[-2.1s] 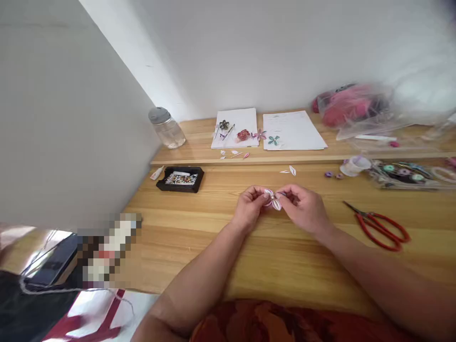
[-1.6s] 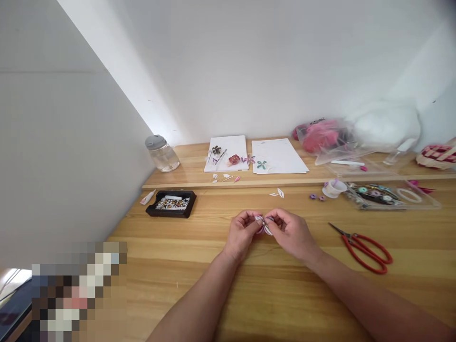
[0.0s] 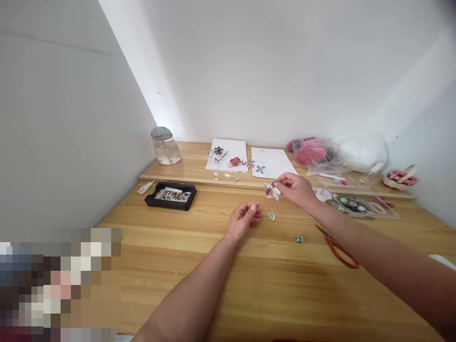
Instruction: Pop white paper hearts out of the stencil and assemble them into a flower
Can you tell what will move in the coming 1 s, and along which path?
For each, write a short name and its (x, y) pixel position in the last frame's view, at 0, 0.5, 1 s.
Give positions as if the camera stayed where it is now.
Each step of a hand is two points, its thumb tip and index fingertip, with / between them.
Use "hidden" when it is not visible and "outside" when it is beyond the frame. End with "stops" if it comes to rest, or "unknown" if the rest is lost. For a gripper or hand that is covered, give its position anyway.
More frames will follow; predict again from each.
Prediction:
pink and white petal flower: (272, 191) (270, 162) (263, 163)
left hand: (257, 205)/(259, 207) (266, 213)/(263, 213) (265, 212)/(263, 213)
right hand: (275, 184)/(275, 185) (274, 160)/(273, 161) (269, 162)/(268, 161)

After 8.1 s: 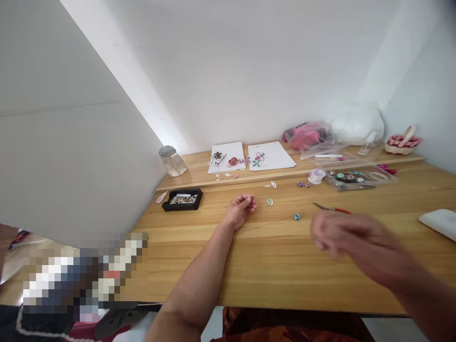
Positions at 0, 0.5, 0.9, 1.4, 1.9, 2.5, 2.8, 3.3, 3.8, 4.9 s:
left hand: (252, 197)/(252, 198) (247, 193)/(247, 205) (250, 196)/(250, 196) (244, 192)/(247, 195) (243, 191)/(247, 194) (245, 192)/(247, 194) (245, 192)/(247, 194) (245, 192)/(248, 194) (244, 192)/(247, 194) (223, 185)/(228, 194)
right hand: (309, 233)/(315, 252) (286, 238)/(297, 249) (286, 238)/(297, 249) (286, 236)/(295, 247) (287, 236)/(297, 247) (286, 236)/(296, 246) (285, 235)/(295, 246) (286, 236)/(296, 247) (286, 235)/(296, 246) (313, 213)/(314, 222)

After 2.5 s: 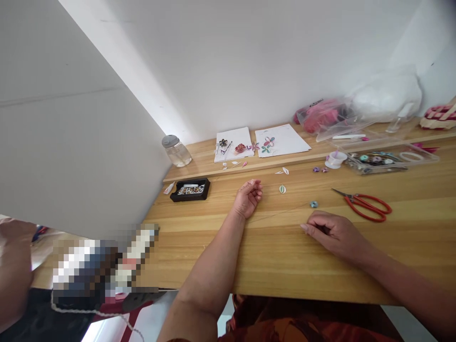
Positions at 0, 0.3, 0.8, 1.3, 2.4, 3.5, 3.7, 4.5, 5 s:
small blue thread spool: (313, 204) (313, 204) (313, 204) (313, 204) (313, 204) (302, 189) (309, 190) stops
left hand: (256, 179)/(258, 181) (256, 179)/(258, 181) (257, 179)/(259, 181) (256, 179)/(258, 181) (233, 173)/(238, 182) (271, 186)/(267, 196) (255, 180)/(254, 189) (247, 180)/(251, 181) (248, 180)/(251, 182)
right hand: (303, 224)/(314, 235) (303, 224)/(313, 234) (303, 224)/(315, 235) (303, 223)/(314, 234) (336, 199)/(336, 210) (300, 192)/(300, 191) (306, 190)/(308, 191) (307, 181)/(306, 183) (273, 143)/(273, 145)

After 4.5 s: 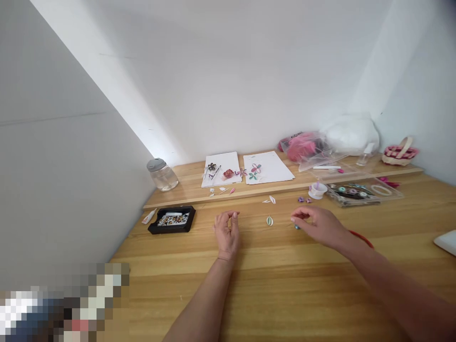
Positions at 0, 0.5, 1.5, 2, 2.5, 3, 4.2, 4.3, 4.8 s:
pink and white petal flower: (256, 168) (256, 168) (256, 168) (256, 168) (256, 168) (256, 168) (218, 175) (216, 178) (215, 179)
green petal flower: (253, 176) (253, 176) (234, 177) stops
purple narrow-petal flower: (242, 173) (242, 173) (240, 173) (239, 173) (235, 166) (231, 167) stops
left hand: (233, 213)/(237, 214) (234, 212)/(238, 213) (236, 213)/(240, 215) (237, 214)/(241, 215) (237, 214)/(241, 215) (237, 214)/(241, 216) (268, 253)/(270, 254) (267, 253)/(269, 254) (265, 250)/(268, 250)
right hand: (293, 215)/(292, 217) (259, 172)/(260, 173) (234, 173)/(234, 175) (242, 169)/(241, 168) (238, 162)/(236, 163) (240, 158)/(238, 158) (221, 171)/(221, 172) (219, 173)/(219, 175) (217, 173)/(218, 173)

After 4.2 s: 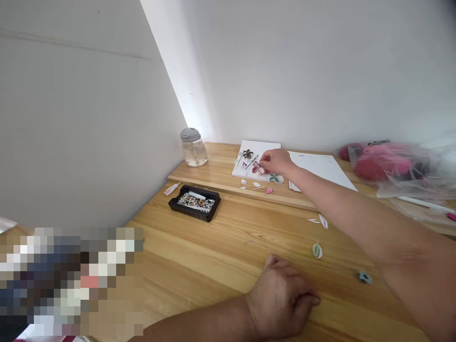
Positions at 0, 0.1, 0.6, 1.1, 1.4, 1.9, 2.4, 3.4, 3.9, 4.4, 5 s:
white petal loop on wire: hidden hidden hidden hidden hidden (302, 194) (275, 194) stops
left hand: (317, 304)/(318, 305) (316, 304)/(316, 304) (313, 298)/(317, 300) (313, 293)/(321, 300) (313, 292)/(320, 298) (314, 295)/(320, 301) (311, 292)/(319, 298) (310, 289)/(317, 297) stops
right hand: (263, 164)/(262, 165) (259, 166)/(257, 167) (256, 165)/(256, 165) (315, 182)/(311, 180) (318, 190)/(314, 186) (308, 189)/(306, 191) (289, 182)/(283, 182) (346, 189)/(357, 187) (359, 184)/(363, 186) unknown

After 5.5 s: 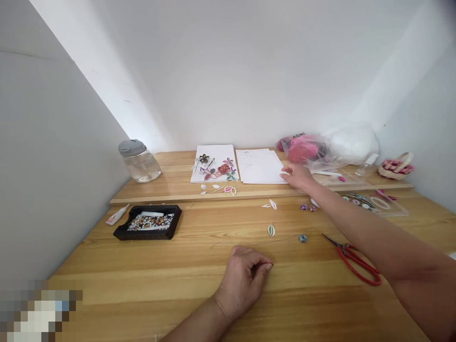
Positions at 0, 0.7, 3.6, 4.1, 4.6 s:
white stencil sheet with heart cutouts: hidden hidden (251, 203) (251, 201) (259, 212)
left hand: (268, 264)/(274, 269) (269, 265)/(274, 268) (222, 226)/(230, 214) (222, 224)/(229, 212) (229, 230)/(234, 218)
right hand: (281, 175)/(281, 172) (242, 177)/(243, 176) unknown

